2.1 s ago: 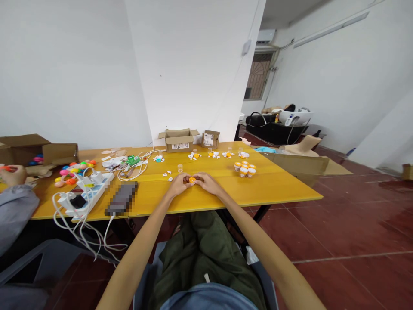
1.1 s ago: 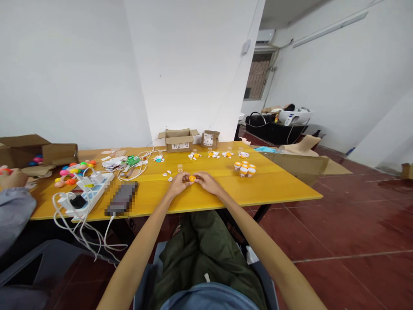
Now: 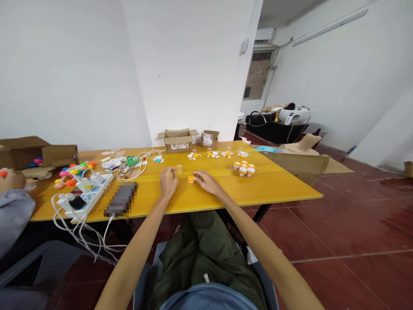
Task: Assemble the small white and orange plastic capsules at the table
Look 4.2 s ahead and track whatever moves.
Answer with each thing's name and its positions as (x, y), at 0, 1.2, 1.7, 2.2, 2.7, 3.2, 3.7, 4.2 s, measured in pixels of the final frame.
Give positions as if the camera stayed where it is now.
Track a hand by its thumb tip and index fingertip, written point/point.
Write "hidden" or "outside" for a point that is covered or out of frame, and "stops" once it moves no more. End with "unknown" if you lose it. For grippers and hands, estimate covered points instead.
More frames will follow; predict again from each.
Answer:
white plastic capsule lid: (169, 179) (169, 179) (169, 179) (171, 177) (176, 174) (179, 172) stops
small white plastic part: hidden (167, 174) (158, 173) (164, 173) (171, 173) (176, 173) hidden hidden
left hand: (173, 174)/(177, 171) (171, 174)/(171, 173) (158, 172)/(161, 170) (170, 176)/(170, 175) (173, 174)/(174, 174) (179, 173)/(178, 174) stops
right hand: (192, 179)/(189, 177) (189, 182)/(187, 180) (170, 183)/(169, 181) (174, 182)/(172, 183) (178, 178)/(175, 179) (182, 173)/(178, 175) stops

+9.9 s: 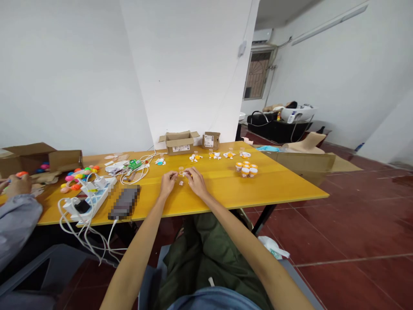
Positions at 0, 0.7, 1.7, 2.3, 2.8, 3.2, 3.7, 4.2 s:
white plastic capsule lid: (185, 174) (187, 172) (194, 169) (191, 170) (186, 174) stops
left hand: (177, 175)/(178, 177) (183, 178)/(185, 178) (194, 187)/(194, 190) (184, 174)/(186, 176) (185, 173)/(185, 174) (185, 174)/(184, 175) (186, 173)/(185, 176) (186, 173)/(185, 178)
right hand: (184, 174)/(181, 175) (188, 172)/(184, 172) (195, 167)/(193, 167) (190, 170)/(188, 169) (183, 175)/(181, 173) stops

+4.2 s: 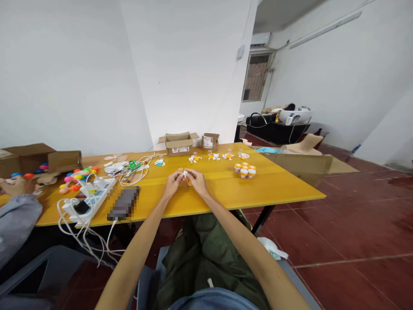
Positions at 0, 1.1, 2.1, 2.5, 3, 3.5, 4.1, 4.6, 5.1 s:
left hand: (185, 174)/(184, 179) (186, 175)/(186, 178) (185, 174)/(185, 179) (186, 174)/(186, 178) (186, 174)/(186, 176) (185, 175)/(186, 176) (186, 175)/(186, 177) (186, 174)/(186, 176) (193, 187)/(190, 179)
right hand: (184, 173)/(181, 172) (185, 174)/(182, 171) (184, 174)/(181, 172) (184, 173)/(183, 174) (183, 174)/(183, 174) (182, 175)/(182, 173) (183, 175)/(183, 175) (184, 174)/(183, 174) (190, 172)/(190, 172)

